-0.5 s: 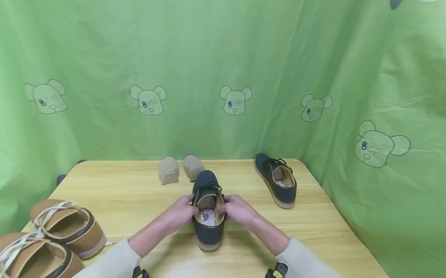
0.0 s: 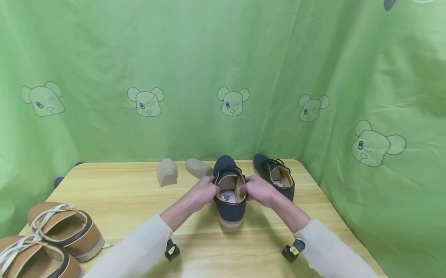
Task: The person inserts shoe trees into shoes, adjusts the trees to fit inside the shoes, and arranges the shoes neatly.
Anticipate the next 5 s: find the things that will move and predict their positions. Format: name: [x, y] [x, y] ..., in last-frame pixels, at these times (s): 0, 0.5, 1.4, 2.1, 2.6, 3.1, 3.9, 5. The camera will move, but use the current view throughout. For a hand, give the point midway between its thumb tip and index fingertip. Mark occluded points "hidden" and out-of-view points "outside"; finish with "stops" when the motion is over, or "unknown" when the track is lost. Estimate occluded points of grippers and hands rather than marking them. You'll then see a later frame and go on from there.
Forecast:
dark navy lace-up shoe: [229, 191] [247, 179] [251, 183] stops
left hand: [229, 184] [248, 174] [253, 174] [257, 181] [259, 182] [261, 180] [262, 180] [207, 174]
right hand: [249, 190] [267, 176] [271, 172] [274, 178] [273, 182] [275, 179] [275, 180] [239, 169]

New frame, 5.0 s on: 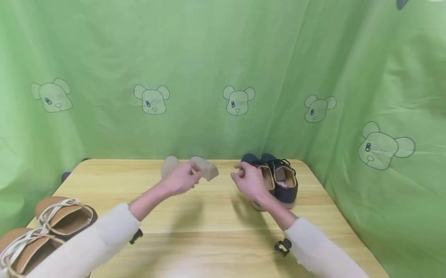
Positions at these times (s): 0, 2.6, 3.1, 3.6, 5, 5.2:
tan shoe with white laces: [70, 219] [72, 223] [81, 222] [108, 219] [147, 217] [151, 212]
right hand: [243, 169] [104, 219] [113, 218] [135, 219] [173, 214] [178, 211]

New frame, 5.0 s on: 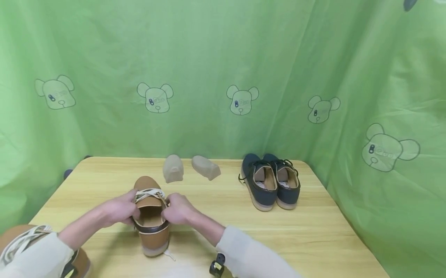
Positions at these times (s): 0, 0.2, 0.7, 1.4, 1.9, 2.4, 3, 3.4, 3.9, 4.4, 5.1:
tan shoe with white laces: [151, 215] [155, 211] [185, 200] [203, 211] stops
left hand: [149, 202] [156, 199] [186, 187] [205, 195] [204, 195] [210, 198] [215, 206] [216, 208] unknown
right hand: [176, 213] [181, 210] [211, 198] [227, 209] [224, 208] [224, 207] [224, 209] [225, 209] [225, 206] [231, 185] [229, 159]

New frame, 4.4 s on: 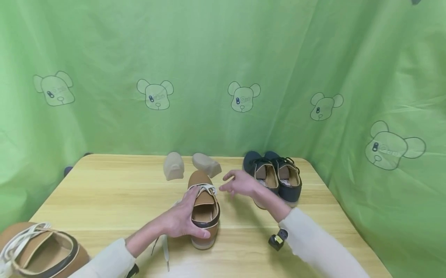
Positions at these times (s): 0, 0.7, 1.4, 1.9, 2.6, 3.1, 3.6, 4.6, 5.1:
beige shoe tree: [207, 164] [207, 164] [205, 163] [205, 163] [211, 164] [220, 161] [222, 166] [221, 168] [224, 186]
right hand: [232, 184] [230, 157] [226, 163] [223, 165] [230, 163] [238, 161] [239, 166] [243, 165] [242, 178]

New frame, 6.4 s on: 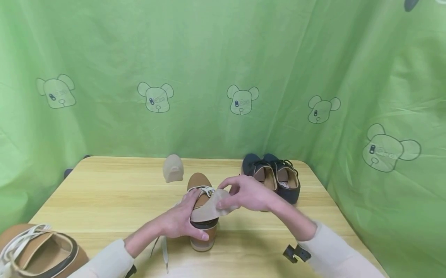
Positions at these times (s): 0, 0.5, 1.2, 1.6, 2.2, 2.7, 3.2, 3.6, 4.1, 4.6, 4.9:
beige shoe tree: [213, 206] [208, 208] [204, 209] stops
right hand: [228, 198] [221, 203] [215, 205] [212, 207] [209, 207] [215, 201] stops

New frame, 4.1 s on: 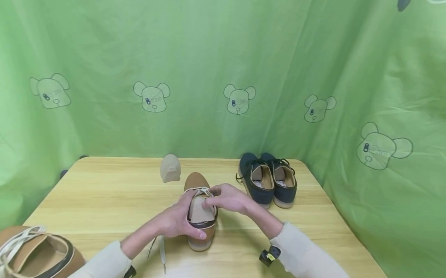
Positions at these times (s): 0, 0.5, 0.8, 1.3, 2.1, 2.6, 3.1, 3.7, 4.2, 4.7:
left hand: [214, 210] [213, 209] [213, 209] [214, 210] [214, 209] [214, 208] [213, 209] [213, 207] [213, 208] [212, 197]

